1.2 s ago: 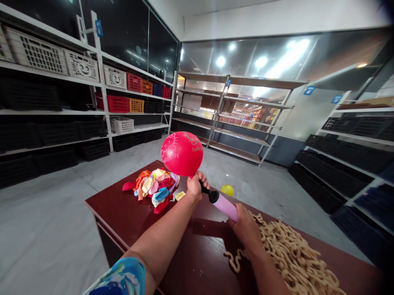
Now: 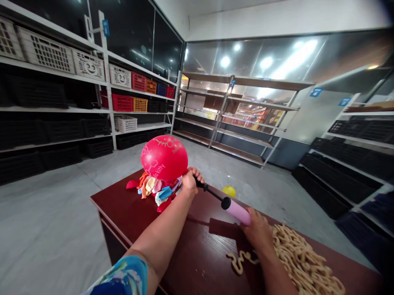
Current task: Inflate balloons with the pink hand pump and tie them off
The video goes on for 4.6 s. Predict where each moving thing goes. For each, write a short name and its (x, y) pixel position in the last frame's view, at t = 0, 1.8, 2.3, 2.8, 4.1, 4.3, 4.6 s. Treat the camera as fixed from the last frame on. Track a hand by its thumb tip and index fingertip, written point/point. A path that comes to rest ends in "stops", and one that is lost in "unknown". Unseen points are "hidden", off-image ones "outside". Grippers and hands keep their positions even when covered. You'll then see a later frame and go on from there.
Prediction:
red Hello Kitty balloon: (164, 158) (252, 190) (269, 199) (288, 209) (234, 171) (231, 174) (234, 174)
pink hand pump: (233, 208) (227, 227) stops
right hand: (246, 222)/(245, 212) (229, 217)/(228, 204) unknown

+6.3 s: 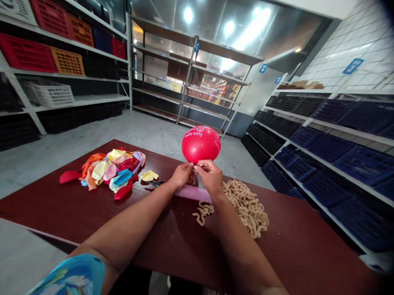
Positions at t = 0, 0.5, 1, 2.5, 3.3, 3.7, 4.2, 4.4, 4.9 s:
red Hello Kitty balloon: (201, 145) (203, 152) (222, 170) (196, 150) (197, 149) (198, 149) (199, 141) (195, 147) (197, 147)
short piece of beige string: (195, 167) (203, 165) (191, 165) (187, 165) (192, 167) stops
left hand: (196, 163)/(195, 170) (194, 166)/(193, 174) (203, 179)/(202, 181) (188, 162)/(187, 171) (194, 166)/(192, 171) stops
right hand: (197, 166)/(199, 162) (210, 158)/(212, 156) (200, 168)/(190, 161) (191, 169)/(190, 170) (193, 169)/(195, 169) (195, 167)/(197, 170) (194, 165)/(194, 167) stops

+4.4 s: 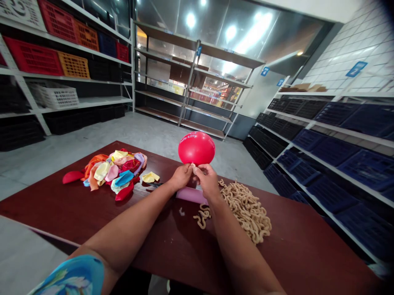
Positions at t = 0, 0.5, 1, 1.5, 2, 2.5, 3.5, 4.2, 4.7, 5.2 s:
red Hello Kitty balloon: (196, 149) (198, 149) (197, 147) (191, 157) (196, 154) (196, 156) hidden hidden hidden hidden
pink hand pump: (188, 194) (188, 194) (188, 194) (188, 194) (188, 194) (188, 194) (192, 172) (189, 172) stops
pale yellow balloon: (150, 178) (150, 178) (150, 178) (150, 178) (150, 178) (152, 167) (156, 146) (159, 150) (160, 152) (163, 154)
short piece of beige string: (193, 166) (193, 166) (195, 168) (202, 170) (200, 167) (192, 165) hidden hidden hidden hidden
left hand: (194, 165)/(194, 174) (194, 166)/(194, 175) (197, 165)/(196, 174) (204, 174)/(198, 181) (198, 169)/(196, 173) (167, 170)/(165, 166) (157, 146)/(155, 147) (159, 149)/(159, 150) (162, 150)/(159, 150) (168, 153)/(159, 151)
right hand: (195, 167)/(197, 168) (194, 167)/(195, 168) (199, 166)/(200, 169) (205, 166)/(205, 167) (206, 165)/(207, 166) (202, 169)/(206, 165) (193, 184)/(198, 180) stops

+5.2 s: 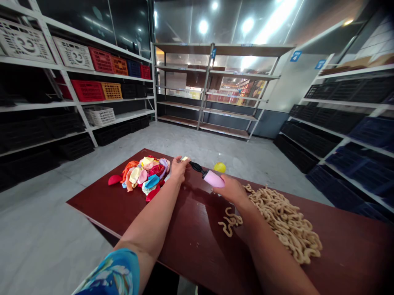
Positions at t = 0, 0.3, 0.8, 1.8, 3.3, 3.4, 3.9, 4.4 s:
pink hand pump: (211, 177) (211, 176) (206, 179) (212, 178) (211, 174) (210, 170) (226, 173) (216, 173)
pale yellow balloon: (184, 159) (186, 158) (176, 161) (151, 161) (171, 139) (167, 138) stops
left hand: (189, 158)/(181, 156) (180, 155)/(181, 159) (179, 151)/(187, 157) (163, 150)/(168, 159) (188, 139)/(187, 152) (185, 137)/(185, 151) (183, 138)/(184, 152) (182, 137)/(183, 150)
right hand: (213, 189)/(219, 183) (213, 187)/(220, 183) (209, 190)/(215, 185) (224, 189)/(225, 181) (217, 183)/(222, 180) (219, 182)/(222, 177) (233, 180)/(235, 175) (224, 182)/(227, 177)

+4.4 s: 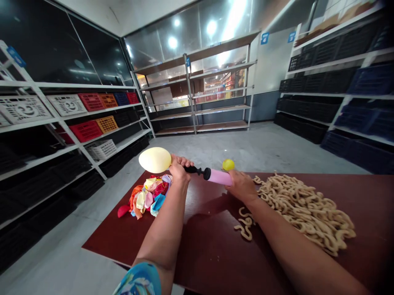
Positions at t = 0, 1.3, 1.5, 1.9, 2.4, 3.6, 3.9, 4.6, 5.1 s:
pale yellow balloon: (155, 160) (144, 154) (160, 154) (139, 152) (156, 151) (144, 146) (117, 148) (128, 147) (147, 147)
left hand: (171, 152)/(177, 164) (173, 156)/(170, 158) (186, 157)/(185, 161) (172, 154)/(169, 158) (186, 157)/(183, 161) (178, 154)/(176, 158) (163, 151)/(159, 155) (171, 151)/(169, 156) (182, 154)/(181, 159)

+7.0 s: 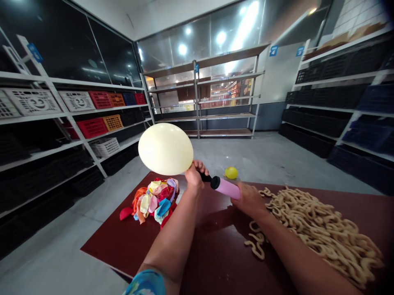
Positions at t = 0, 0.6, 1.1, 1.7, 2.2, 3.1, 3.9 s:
pale yellow balloon: (166, 149) (141, 145) (155, 147) (160, 148) (121, 147) (126, 142) (158, 137)
left hand: (198, 161)/(195, 166) (182, 157)/(179, 160) (190, 159)/(187, 164) (194, 162)/(192, 165) (176, 155)/(173, 159) (180, 155)/(177, 159) (188, 160)/(186, 163)

